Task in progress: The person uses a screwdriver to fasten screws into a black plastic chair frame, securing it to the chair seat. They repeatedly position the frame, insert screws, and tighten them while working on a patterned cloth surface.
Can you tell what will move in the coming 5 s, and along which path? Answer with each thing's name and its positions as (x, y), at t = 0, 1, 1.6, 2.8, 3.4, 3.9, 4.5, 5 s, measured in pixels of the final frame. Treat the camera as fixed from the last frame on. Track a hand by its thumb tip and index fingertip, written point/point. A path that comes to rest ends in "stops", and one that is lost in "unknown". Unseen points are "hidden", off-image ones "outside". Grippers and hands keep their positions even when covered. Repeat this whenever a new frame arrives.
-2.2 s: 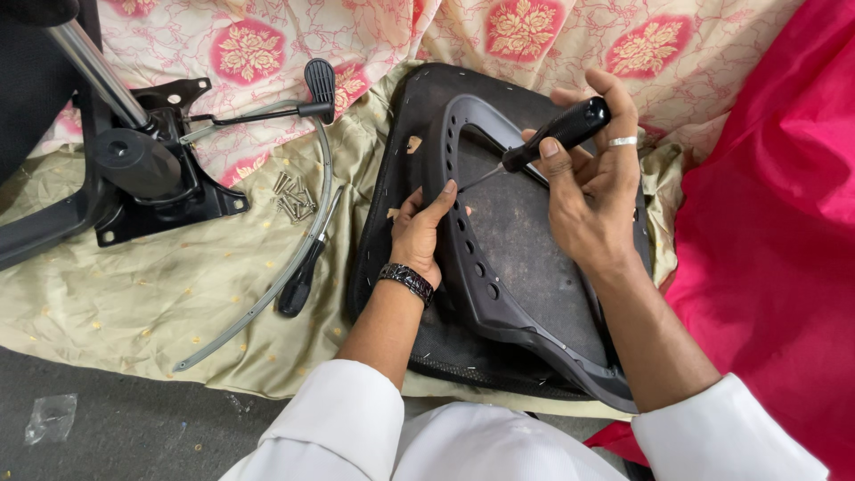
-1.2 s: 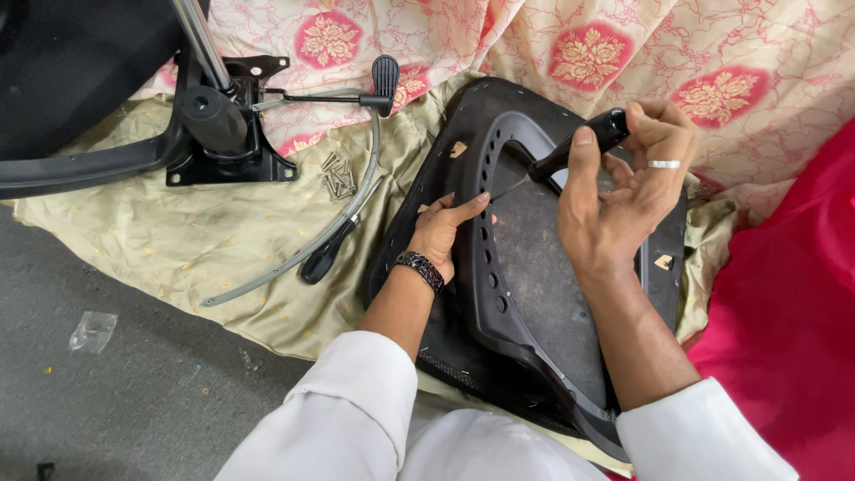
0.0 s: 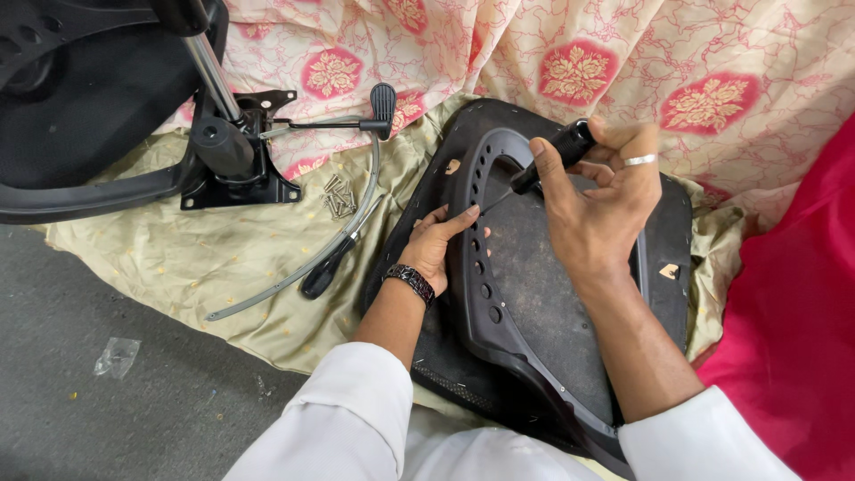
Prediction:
black-handled screwdriver: (532, 174) (543, 178) (555, 171) (551, 171) (540, 175) (538, 170) (546, 167) (536, 167)
right hand: (541, 143)/(593, 137) (560, 148)/(609, 137) (582, 158)/(622, 146) (573, 141)/(617, 133) (554, 142)/(599, 141) (550, 145)/(591, 129) (561, 137)/(601, 131) (547, 136)/(581, 131)

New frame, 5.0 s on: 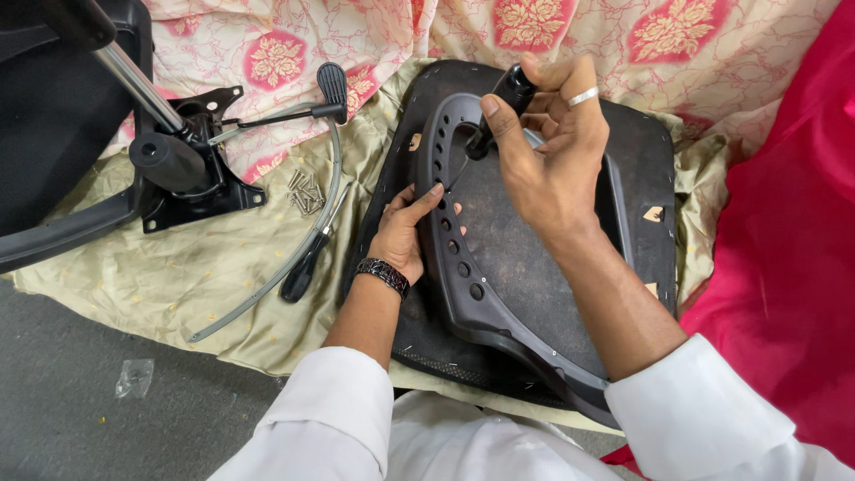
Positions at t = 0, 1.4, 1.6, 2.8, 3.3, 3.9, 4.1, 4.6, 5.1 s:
black-handled screwdriver: (484, 138) (453, 125) (453, 125) (450, 121) (447, 122) (445, 125) (445, 124) (446, 125) (448, 130)
black plastic armrest frame: (456, 265) (438, 259) stops
left hand: (442, 190)/(433, 188) (434, 202)/(428, 197) stops
right hand: (488, 100)/(525, 88) (458, 82)/(510, 76) (463, 87)/(510, 65) (460, 87)/(504, 70) (459, 90)/(502, 70) (457, 85)/(495, 67) (461, 97)/(496, 76) (454, 84)/(498, 85) (464, 92)/(503, 92)

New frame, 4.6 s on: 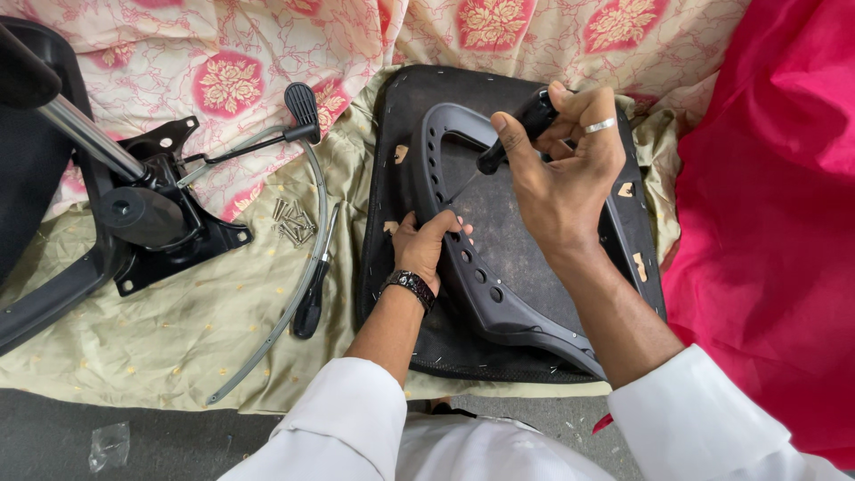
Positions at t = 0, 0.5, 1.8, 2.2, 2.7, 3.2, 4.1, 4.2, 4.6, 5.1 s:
black-handled screwdriver: (494, 155) (495, 159) (492, 151) (503, 148) (582, 200) (574, 283) (654, 321) (662, 328) (672, 319) (564, 285)
black plastic armrest frame: (470, 273) (470, 273) (471, 272) (474, 269) (475, 272) (486, 280) (517, 312) (526, 317) (529, 324) (511, 332)
left hand: (458, 221)/(447, 212) (457, 221)/(446, 213) (458, 221)/(448, 211) (459, 219)/(450, 210) (462, 224)/(455, 213) (464, 231)/(460, 215) (440, 214)/(432, 218) (442, 215)/(434, 219) (445, 237)/(436, 231) (428, 248)/(425, 237)
right hand: (499, 113)/(549, 112) (509, 119)/(554, 118) (502, 111)/(544, 101) (505, 100)/(562, 103) (647, 130)/(641, 120) (486, 248)/(514, 257) (599, 369)/(565, 304) (604, 375)/(570, 308) (585, 318)/(583, 308) (507, 247)/(509, 245)

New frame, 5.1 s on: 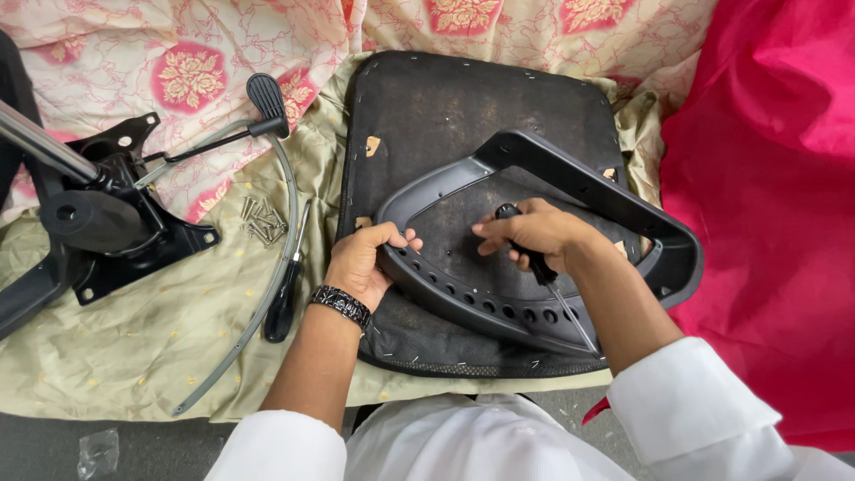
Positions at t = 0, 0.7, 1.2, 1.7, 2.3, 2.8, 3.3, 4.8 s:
black-handled screwdriver: (541, 267) (494, 249) (496, 256) (505, 257) (505, 258) (497, 260) (516, 249) (515, 157)
black plastic armrest frame: (489, 317) (470, 319) (484, 347) (503, 356) stops
left hand: (401, 236)/(399, 225) (407, 260)/(413, 240) (450, 179)/(454, 200) (446, 215)/(453, 216) (443, 205)/(450, 216) (442, 215)/(448, 218) (432, 231)/(450, 209) (432, 229)/(446, 211)
right hand: (482, 232)/(486, 230) (466, 184)/(471, 197) (456, 191)/(469, 208) (470, 201)/(472, 200) (471, 210)/(468, 193) (462, 208)/(466, 200) (506, 213)/(504, 174) (515, 141)/(579, 99)

